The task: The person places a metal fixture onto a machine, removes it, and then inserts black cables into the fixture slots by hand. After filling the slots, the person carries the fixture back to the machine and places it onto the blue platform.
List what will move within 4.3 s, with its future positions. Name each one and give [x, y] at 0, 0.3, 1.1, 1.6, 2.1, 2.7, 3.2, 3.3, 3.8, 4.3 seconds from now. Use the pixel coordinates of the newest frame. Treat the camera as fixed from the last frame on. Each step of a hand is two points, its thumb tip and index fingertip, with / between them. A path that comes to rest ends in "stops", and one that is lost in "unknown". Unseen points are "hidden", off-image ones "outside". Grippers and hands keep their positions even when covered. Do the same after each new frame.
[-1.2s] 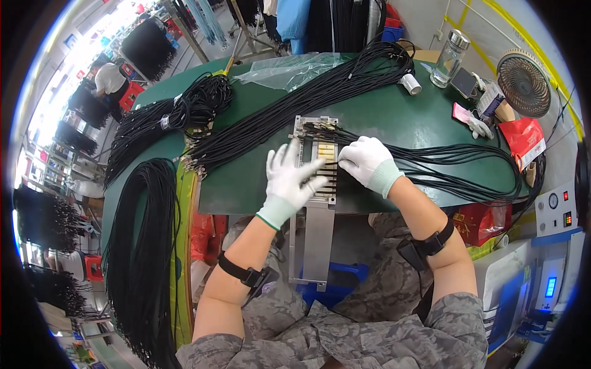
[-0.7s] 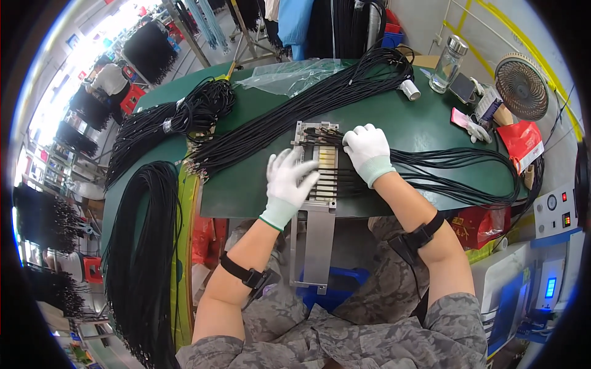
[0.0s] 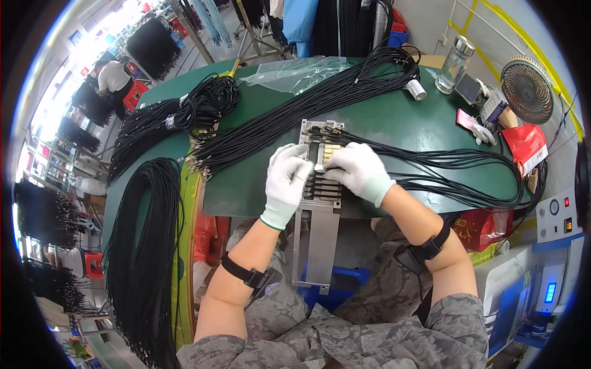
left hand: [310, 167]/[307, 168] [316, 171]/[309, 169] [292, 160]/[292, 159] [330, 180]/[327, 159] [306, 158]/[303, 155] [313, 158]/[308, 160] [312, 161]/[306, 162] [310, 159]/[303, 161] [298, 153]/[294, 151] [295, 153]/[296, 147]
right hand: [328, 177]/[330, 169] [331, 180]/[334, 174] [353, 163]/[356, 161] [347, 161]/[351, 158] [355, 145]/[358, 143] [337, 159]/[341, 150] [329, 166]/[331, 158] [331, 164]/[333, 159] [345, 157]/[347, 157] [342, 157]/[347, 156]

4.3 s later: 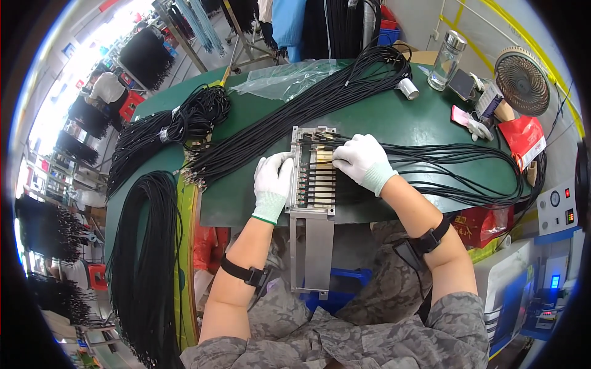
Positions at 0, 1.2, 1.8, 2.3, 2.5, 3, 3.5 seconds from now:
left hand: [288, 160]/[289, 154] [290, 152]/[287, 154] [289, 155]/[290, 152] [324, 173]/[321, 159] [321, 173]/[321, 158] [289, 152]/[288, 146] [301, 152]/[295, 152]
right hand: [335, 162]/[340, 161] [333, 158]/[334, 155] [339, 158]/[339, 154] [343, 149]/[344, 129] [351, 134]/[356, 133] [348, 141]/[352, 138] [334, 151]/[337, 142]

